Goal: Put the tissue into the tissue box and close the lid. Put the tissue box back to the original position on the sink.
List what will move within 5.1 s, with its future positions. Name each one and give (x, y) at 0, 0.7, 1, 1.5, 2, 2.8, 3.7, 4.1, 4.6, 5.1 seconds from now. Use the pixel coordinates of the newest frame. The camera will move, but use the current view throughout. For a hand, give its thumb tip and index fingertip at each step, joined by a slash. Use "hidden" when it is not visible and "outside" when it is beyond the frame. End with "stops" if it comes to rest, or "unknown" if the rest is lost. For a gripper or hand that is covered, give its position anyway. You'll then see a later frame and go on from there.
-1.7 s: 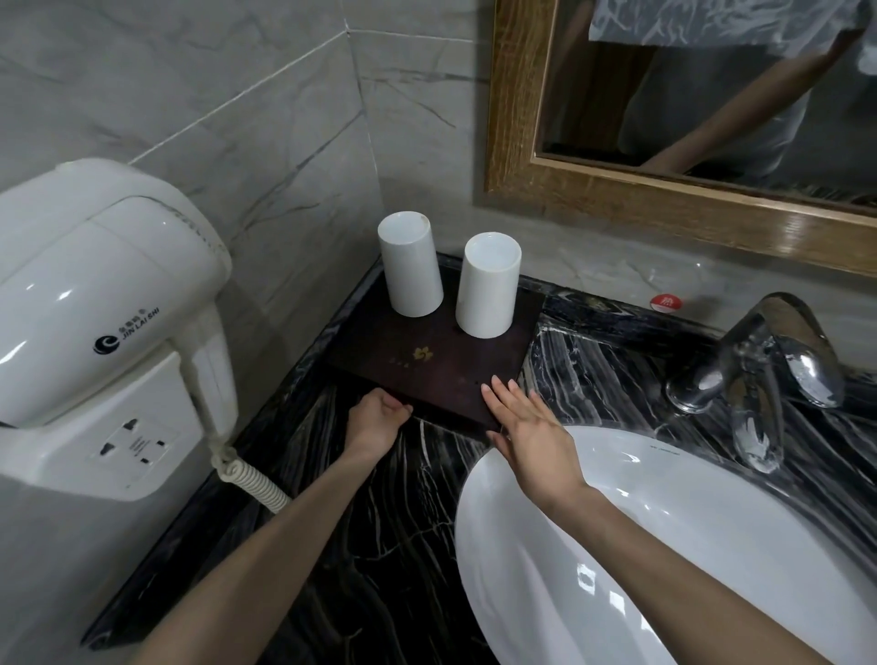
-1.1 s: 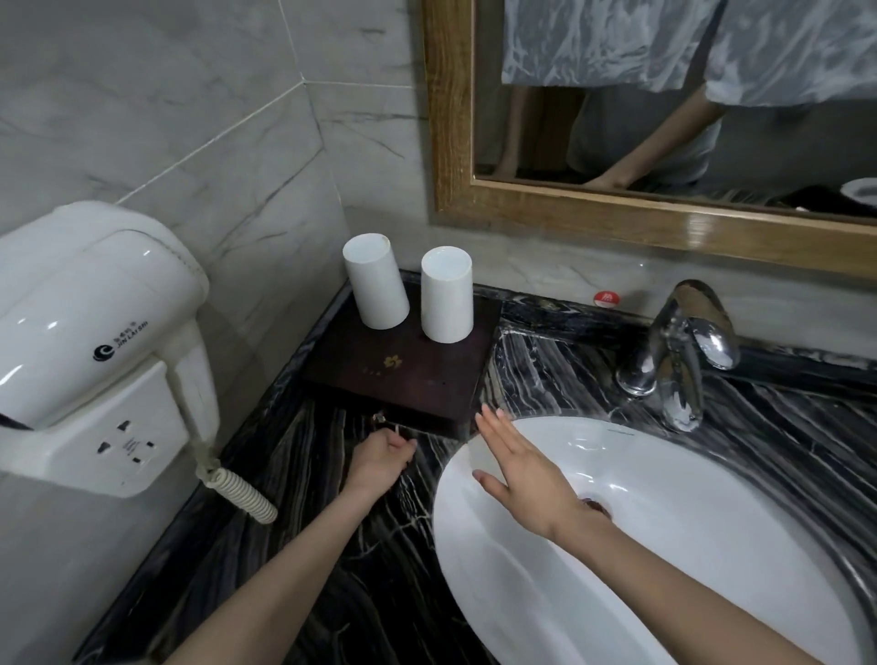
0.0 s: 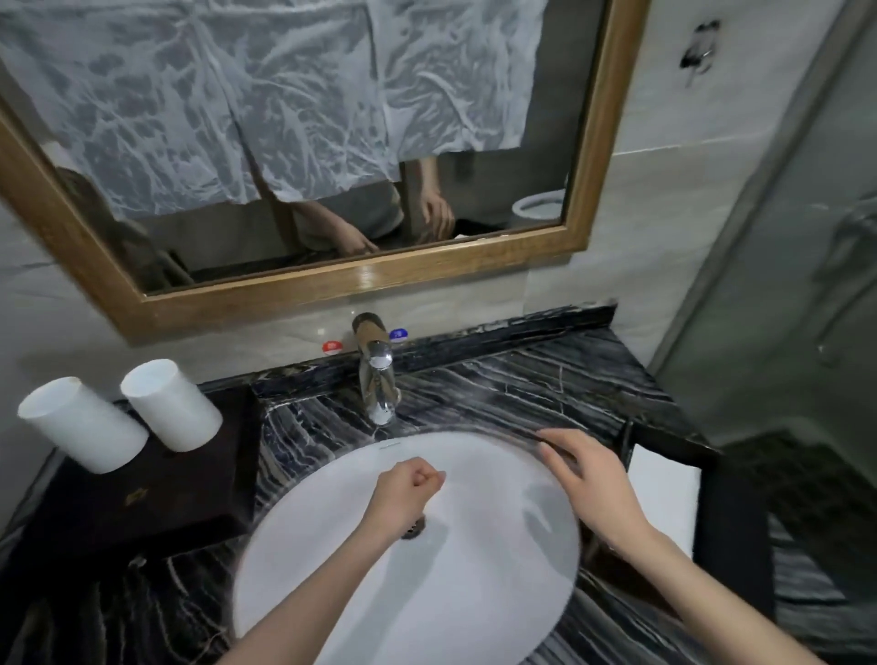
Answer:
black and gold tissue box: (674, 514) (674, 514) (672, 520) (672, 521) (696, 524) (678, 509) (667, 501) (671, 509) stops
left hand: (442, 478)/(439, 487) (586, 486)/(589, 491) (616, 499)/(604, 478) (614, 498)/(600, 474) (615, 498)/(601, 474) (619, 502)/(613, 467) (601, 476)/(615, 478) (655, 463)/(618, 437) (713, 511)/(651, 437) (720, 506)/(643, 431)
right hand: (541, 448)/(535, 436) (744, 504)/(751, 490) (784, 566)/(783, 571) (790, 571)/(776, 582) (861, 580)/(828, 567) (671, 451)/(699, 424) (615, 470)/(657, 445) (728, 502)/(727, 483) (713, 540)/(696, 520) (704, 538)/(684, 519)

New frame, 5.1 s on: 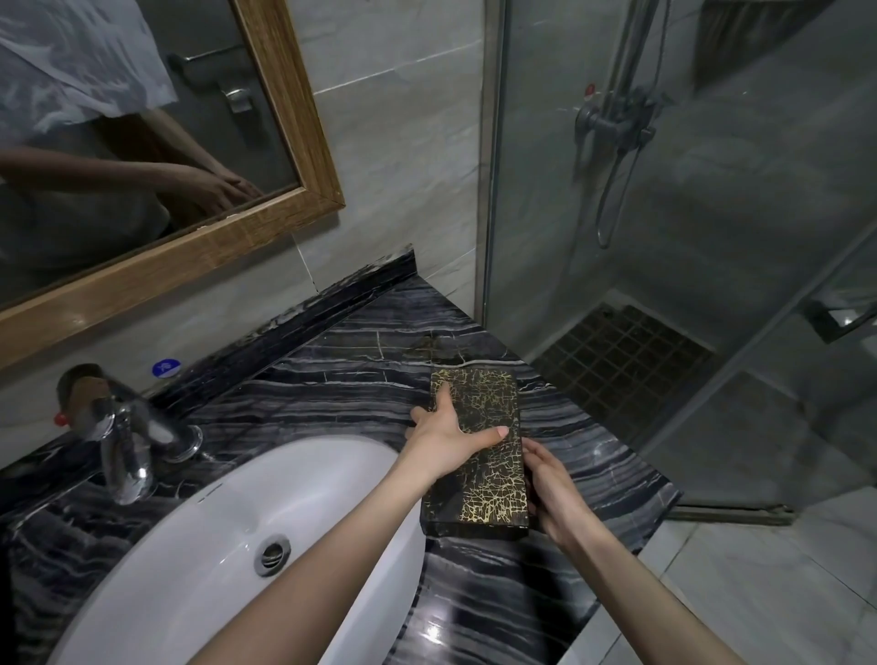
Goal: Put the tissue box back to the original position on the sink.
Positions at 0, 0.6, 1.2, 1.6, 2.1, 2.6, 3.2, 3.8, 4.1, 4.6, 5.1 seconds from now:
black and gold tissue box: (477, 451) (461, 428) (455, 417) (427, 417) (423, 406) (407, 411) (377, 373) (341, 343) (349, 334) (353, 326) (356, 321)
left hand: (510, 430)/(444, 379) (485, 402)/(414, 371) (427, 388)/(420, 378) (386, 379)/(426, 401) (361, 381)/(406, 397) (377, 393)/(392, 396) (330, 360)/(352, 361) (305, 352)/(315, 361) (300, 341)/(308, 345) (303, 332)/(313, 338) (308, 332)/(318, 336)
right hand: (519, 453)/(504, 442) (492, 408)/(496, 395) (472, 400)/(450, 406) (463, 393)/(422, 409) (433, 387)/(447, 358) (420, 384)/(437, 363) (402, 363)/(424, 353) (352, 346)/(371, 343) (345, 346)/(368, 342) (345, 335)/(371, 338) (348, 329)/(389, 334)

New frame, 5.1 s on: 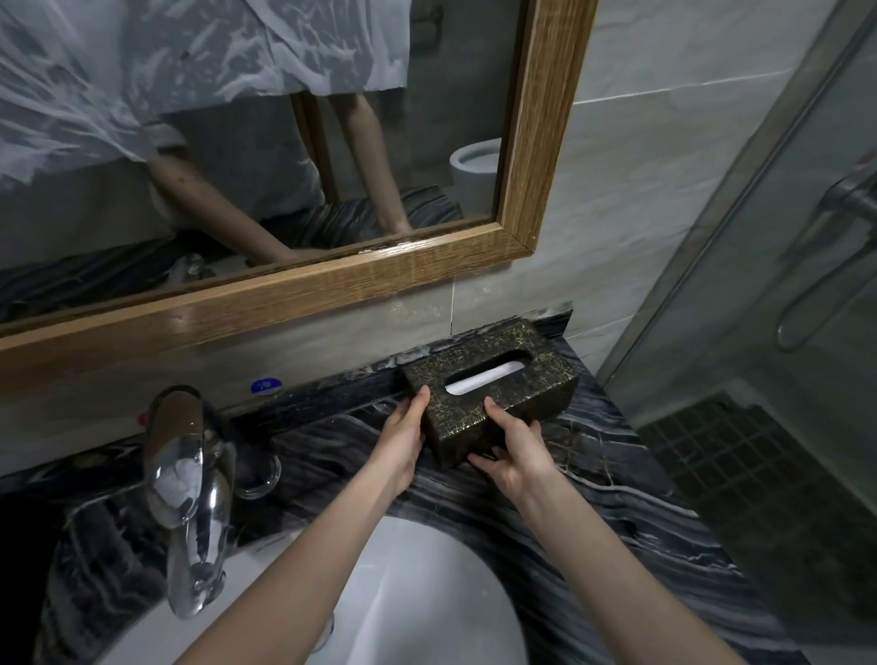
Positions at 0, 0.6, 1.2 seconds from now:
left hand: (432, 391)/(436, 390) (429, 385)/(431, 387) (416, 390)/(413, 401)
right hand: (481, 402)/(519, 411) (501, 382)/(502, 402) (501, 415)/(499, 413)

